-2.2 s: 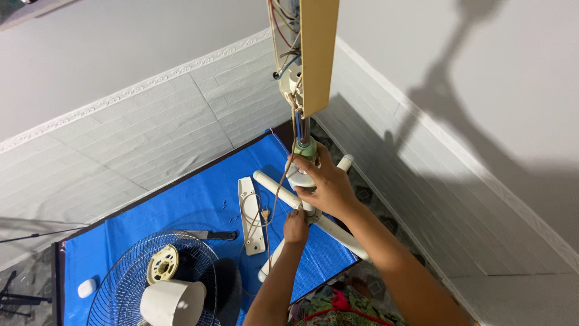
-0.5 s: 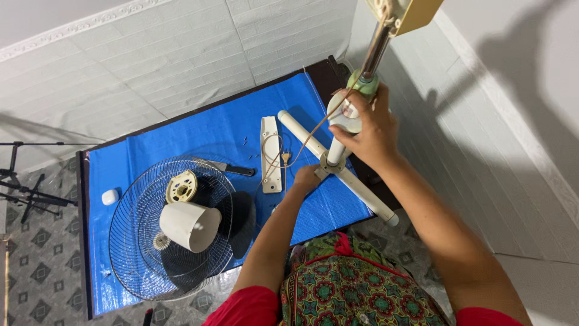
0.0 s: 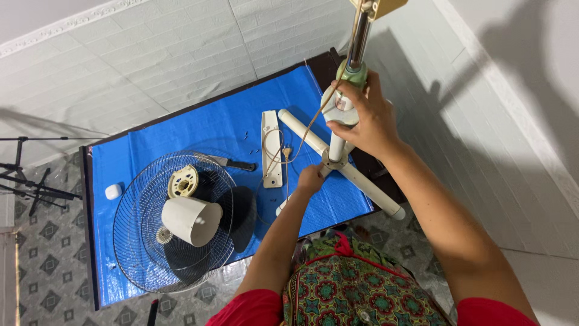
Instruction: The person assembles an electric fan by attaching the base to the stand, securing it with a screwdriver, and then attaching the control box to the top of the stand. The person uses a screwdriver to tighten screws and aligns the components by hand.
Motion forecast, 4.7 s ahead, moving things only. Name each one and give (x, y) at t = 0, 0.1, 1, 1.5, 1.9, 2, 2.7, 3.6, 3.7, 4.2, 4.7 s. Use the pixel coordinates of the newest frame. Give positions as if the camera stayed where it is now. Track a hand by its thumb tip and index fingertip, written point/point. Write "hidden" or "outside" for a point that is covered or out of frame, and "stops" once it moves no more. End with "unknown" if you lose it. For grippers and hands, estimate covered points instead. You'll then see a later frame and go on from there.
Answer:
pedestal fan stand with green collar and white cross base: (349, 84) (349, 85) (357, 81) (356, 85) (359, 88) (360, 90) (360, 90) (360, 90) (360, 90) (360, 93) (357, 102)
left hand: (320, 173)/(324, 161) (320, 172)/(324, 161) (318, 166)/(315, 160) (333, 181)/(320, 154) (331, 181)/(322, 156) (331, 182)/(322, 156) (327, 162)/(327, 159) (326, 163)/(329, 162) (327, 163)/(329, 162) (327, 167)/(330, 167) (331, 170)/(331, 168)
right hand: (329, 123)/(335, 82) (328, 123)/(334, 82) (333, 114)/(366, 65) (341, 100)/(348, 71) (343, 104)/(347, 85) (344, 108)/(347, 91) (346, 104)/(349, 85) (345, 105)/(349, 87) (345, 106)/(348, 89) (348, 110)/(351, 89) (346, 116)/(348, 97)

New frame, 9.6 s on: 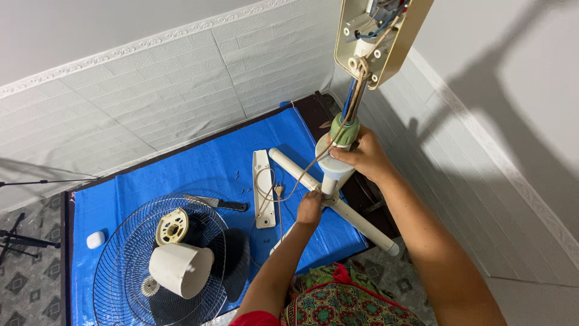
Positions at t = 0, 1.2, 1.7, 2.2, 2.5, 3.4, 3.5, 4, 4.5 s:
pedestal fan stand with green collar and white cross base: (342, 139) (340, 138) (339, 134) (344, 126) (343, 127) stops
left hand: (318, 201)/(321, 198) (322, 201)/(322, 199) (319, 195)/(318, 193) (313, 191)/(312, 189) (317, 193)/(316, 192) stops
right hand: (331, 152)/(333, 139) (329, 151)/(330, 137) (331, 149)/(331, 128) stops

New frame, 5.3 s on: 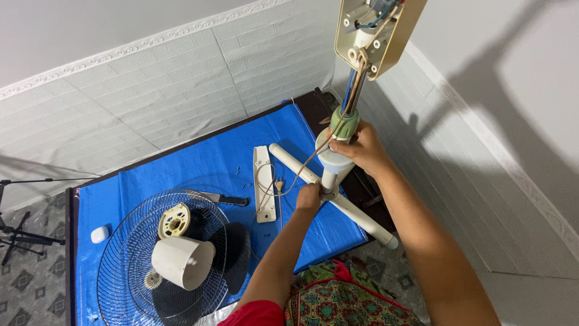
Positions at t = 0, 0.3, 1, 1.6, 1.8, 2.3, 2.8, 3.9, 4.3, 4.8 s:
pedestal fan stand with green collar and white cross base: (342, 131) (342, 132) (342, 133) (341, 133) (341, 132) (339, 132) (344, 118) (343, 120) (343, 122) (328, 127)
left hand: (320, 192)/(320, 192) (321, 195)/(321, 193) (322, 196)/(319, 193) (321, 199)/(320, 193) (317, 197)/(318, 193) (319, 195)/(320, 193) (320, 192)/(316, 186) (320, 192)/(319, 183) (355, 152)/(334, 107) (341, 136)/(330, 119)
right hand: (330, 145)/(332, 131) (330, 145)/(332, 130) (332, 145)/(333, 132) (331, 145)/(332, 132) (331, 145)/(333, 131) (329, 144)/(329, 126) (331, 133)/(333, 119) (331, 133)/(333, 108) (332, 134)/(343, 94) (351, 159)/(357, 162)

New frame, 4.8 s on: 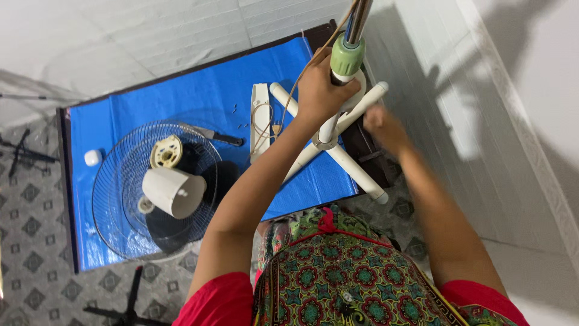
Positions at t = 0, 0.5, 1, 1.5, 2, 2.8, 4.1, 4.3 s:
pedestal fan stand with green collar and white cross base: (344, 70) (345, 70) (360, 65) (368, 67) (370, 65) (374, 71) (378, 69) (379, 69)
black-handled screwdriver: (370, 157) (377, 145) (359, 147) (339, 139) (337, 133) (326, 132) (333, 142) (325, 142)
left hand: (356, 83)/(347, 60) (356, 82)/(349, 61) (374, 79)/(366, 49) (371, 93)/(364, 64) (366, 99)/(363, 72) (367, 103)/(365, 69) stops
right hand: (361, 114)/(366, 118) (369, 157)/(367, 154) (364, 154)/(368, 148) (351, 152)/(352, 144) (349, 149)/(349, 141) (339, 141)/(337, 131) (348, 147)/(348, 145) (340, 145)/(341, 144)

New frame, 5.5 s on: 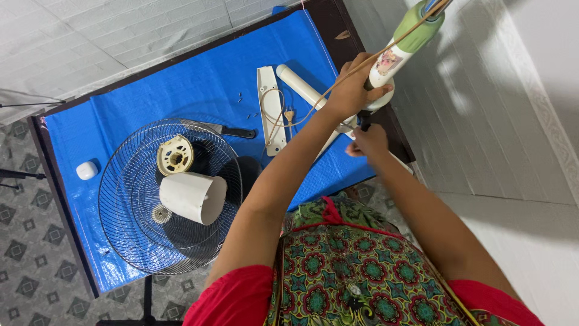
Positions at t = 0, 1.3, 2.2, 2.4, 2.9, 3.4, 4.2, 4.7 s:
pedestal fan stand with green collar and white cross base: (401, 51) (397, 57) (397, 54) (398, 55) (397, 54) (398, 56) (392, 58) (379, 55)
black-handled screwdriver: (356, 128) (337, 134) (350, 137) (364, 135) (350, 134) (344, 135) (369, 160) (399, 55)
left hand: (390, 90)/(387, 50) (389, 96)/(387, 56) (387, 95)/(384, 55) (389, 94)/(386, 53) (387, 95)/(385, 54) (389, 95)/(385, 55) (392, 98)/(386, 66) (379, 98)/(379, 66)
right hand: (352, 131)/(352, 135) (338, 120)/(341, 100) (346, 131)/(349, 136) (358, 141)/(360, 144) (359, 130)/(357, 129) (356, 129)/(356, 128) (370, 156)/(370, 156) (396, 68)/(403, 58)

